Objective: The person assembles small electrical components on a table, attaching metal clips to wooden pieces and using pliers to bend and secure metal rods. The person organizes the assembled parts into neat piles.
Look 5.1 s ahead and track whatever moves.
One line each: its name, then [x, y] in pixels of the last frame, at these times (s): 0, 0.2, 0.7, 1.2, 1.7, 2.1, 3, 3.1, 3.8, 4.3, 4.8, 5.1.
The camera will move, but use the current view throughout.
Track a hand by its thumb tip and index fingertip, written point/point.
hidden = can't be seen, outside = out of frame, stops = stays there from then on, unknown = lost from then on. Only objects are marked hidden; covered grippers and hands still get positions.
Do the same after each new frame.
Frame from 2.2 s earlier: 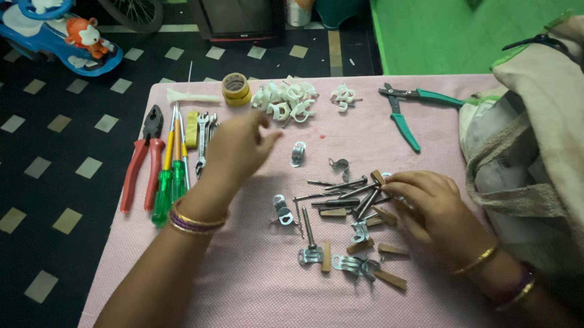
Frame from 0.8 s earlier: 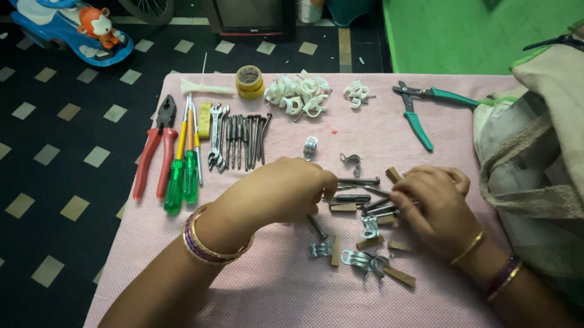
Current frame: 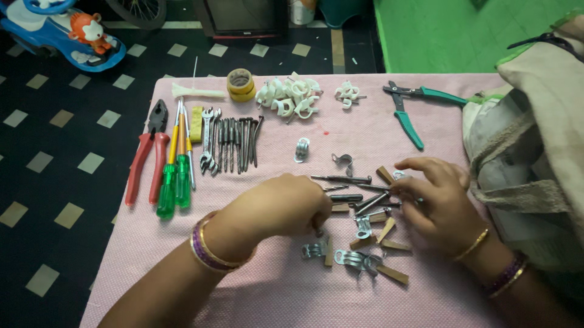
long steel nail: [318, 230] [301, 195] [265, 123] [262, 124] [261, 130] [260, 134] hidden hidden hidden hidden hidden hidden
long steel nail: [371, 204] [371, 204] [371, 204] [375, 203] [377, 200] [369, 204] [269, 125] [270, 125] [267, 137] hidden hidden hidden
long steel nail: hidden hidden [373, 187] [373, 187] [373, 187] [367, 184] [352, 177] [354, 179] [372, 191] [317, 137] [278, 127] [278, 125]
left hand: [308, 233]/[314, 226] [329, 202]/[335, 202] [273, 121]/[262, 110] [272, 131]/[258, 116] [279, 123]/[271, 114] [382, 217]/[373, 201] [274, 135]/[261, 125] [275, 133]/[263, 122] [349, 168]/[342, 166] [323, 158]/[316, 146] [284, 136]/[272, 129] [282, 132]/[272, 130]
right hand: [404, 203]/[393, 187] [395, 210]/[382, 192] [395, 206]/[389, 190] [398, 203]/[390, 189] [408, 197]/[400, 186] [395, 204]/[393, 196] [368, 224]/[366, 190] [368, 225]/[368, 191] [393, 204]/[390, 192] [380, 215]/[377, 185] stops

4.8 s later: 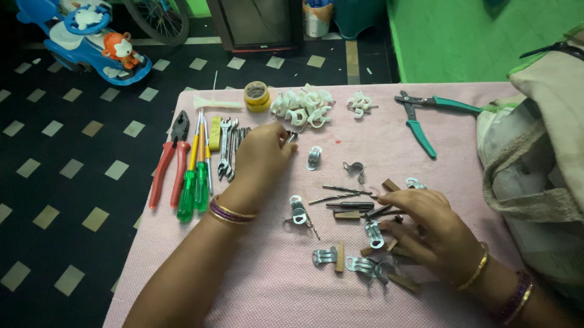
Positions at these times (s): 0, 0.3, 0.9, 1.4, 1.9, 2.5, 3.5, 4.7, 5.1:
long steel nail: [379, 211] [379, 211] [387, 201] [393, 206] [343, 145] [290, 136] [286, 149] hidden hidden
long steel nail: hidden hidden [379, 212] [379, 212] [379, 212] [375, 218] [394, 198] [294, 135] [297, 138]
left hand: [295, 147]/[283, 140] [294, 143]/[284, 141] [316, 138]/[307, 140] [375, 207]/[374, 191] [327, 155]/[336, 154] [292, 141]/[288, 135] [368, 190]/[361, 177] [297, 144]/[289, 143] [300, 144]/[290, 142]
right hand: [387, 232]/[381, 199] [387, 228]/[385, 199] [407, 218]/[404, 200] [403, 219]/[404, 201] [397, 213]/[397, 194] [392, 230]/[378, 211] [400, 216]/[397, 201] [399, 216]/[396, 202] [403, 211]/[400, 197]

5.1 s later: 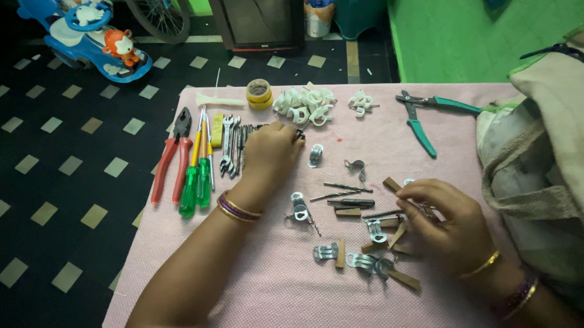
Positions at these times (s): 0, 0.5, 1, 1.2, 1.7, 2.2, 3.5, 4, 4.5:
long steel nail: [299, 136] [297, 142] [294, 148] stops
thin steel nail: [381, 214] [381, 214] [386, 216] [387, 212] [312, 171] [259, 141] hidden hidden hidden
thin steel nail: hidden hidden [388, 218] [388, 218] [388, 218] [388, 218] [386, 223] [390, 215] [327, 137]
ribbed metal saddle clip: [376, 231] [376, 231] [376, 231] [376, 231] [376, 231] [376, 231] [374, 234] [370, 235] [365, 236]
left hand: [302, 142]/[293, 139] [317, 148]/[306, 143] [363, 201]/[354, 193] [378, 206]/[372, 199] [369, 200]/[363, 198] [260, 136]/[253, 137] [372, 213]/[366, 202] [383, 222]/[384, 214] [325, 155]/[322, 149]
right hand: [405, 208]/[402, 194] [415, 220]/[406, 209] [410, 216]/[402, 210] [408, 212]/[404, 204] [402, 202]/[407, 181] [399, 207]/[403, 196] [406, 234]/[396, 219] [401, 224]/[400, 209] [396, 221]/[401, 189]

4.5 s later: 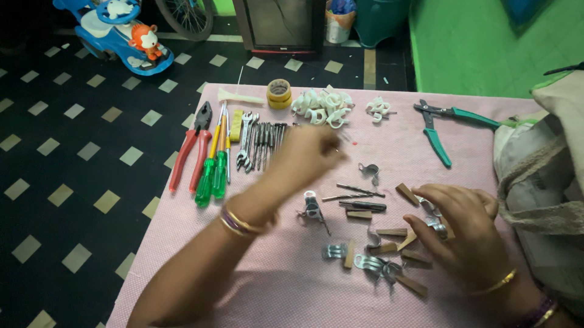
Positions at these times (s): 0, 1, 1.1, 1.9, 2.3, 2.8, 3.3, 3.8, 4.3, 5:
thin twist drill bit: [346, 197] [346, 197] [346, 197] [374, 195] [371, 196] [369, 195] [369, 172] [261, 114] [264, 129] hidden
dark slim drill bit: [360, 190] [360, 190] [360, 190] [369, 193] [366, 194] [363, 193] [362, 172] [262, 113] [265, 128] hidden
left hand: [341, 155]/[339, 148] [346, 190]/[344, 186] [344, 189]/[345, 188] [353, 194]/[348, 191] [341, 192]/[344, 192] [344, 194]/[342, 193] [339, 173]/[340, 173] [265, 125]/[257, 116] [266, 134]/[258, 123] [338, 200]/[348, 192]
right hand: [408, 224]/[415, 193] [408, 221]/[409, 203] [408, 221]/[408, 204] [407, 223]/[407, 210] [408, 223]/[407, 210] [444, 200]/[447, 192] [408, 225]/[405, 209] stops

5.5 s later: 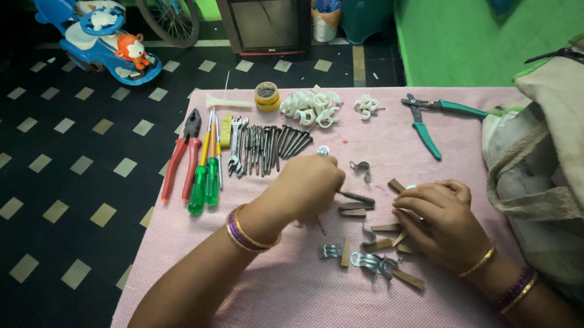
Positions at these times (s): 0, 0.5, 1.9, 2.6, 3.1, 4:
thick dark drill bit: [356, 197] [256, 125] hidden hidden hidden hidden
silver masonry drill bit: [320, 226] [320, 226] [322, 224] [328, 218] [252, 142] hidden
left hand: [326, 188]/[330, 188] [251, 127]/[251, 124] [312, 209]/[306, 201] [308, 209]/[311, 203] [253, 141]/[246, 140] [354, 210]/[346, 198]

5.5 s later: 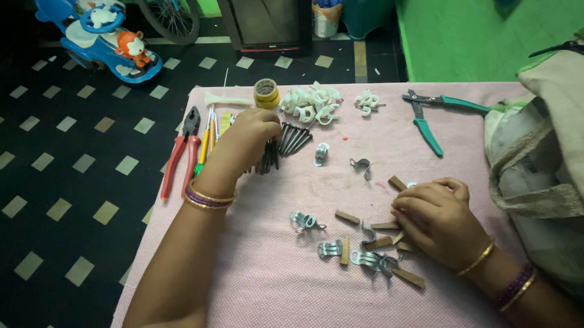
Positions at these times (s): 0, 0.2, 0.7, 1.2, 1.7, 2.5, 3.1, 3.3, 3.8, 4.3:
ribbed metal saddle clip: [321, 154] [321, 154] [326, 155] [331, 156] [328, 140] [324, 121] [316, 137] [318, 139] [322, 142] [323, 142]
ribbed metal saddle clip: [362, 166] [362, 166] [362, 166] [362, 166] [362, 166] [359, 164] [348, 134] [334, 139] stops
left hand: [269, 136]/[277, 136] [277, 138]/[284, 138] [339, 173]/[345, 175] [336, 168]/[333, 158] [353, 181]/[347, 157] [328, 129]/[334, 115] [318, 146]/[327, 119] [321, 147]/[326, 117] [322, 153]/[326, 132] [323, 154]/[325, 137]
right hand: [398, 219]/[395, 206] [412, 210]/[410, 195] [411, 203]/[413, 178] [478, 150]/[448, 152] [396, 208]/[392, 183] [360, 167]/[345, 152] [344, 142]/[339, 126] [337, 149]/[331, 128] [335, 151]/[329, 133] [334, 152]/[333, 135]

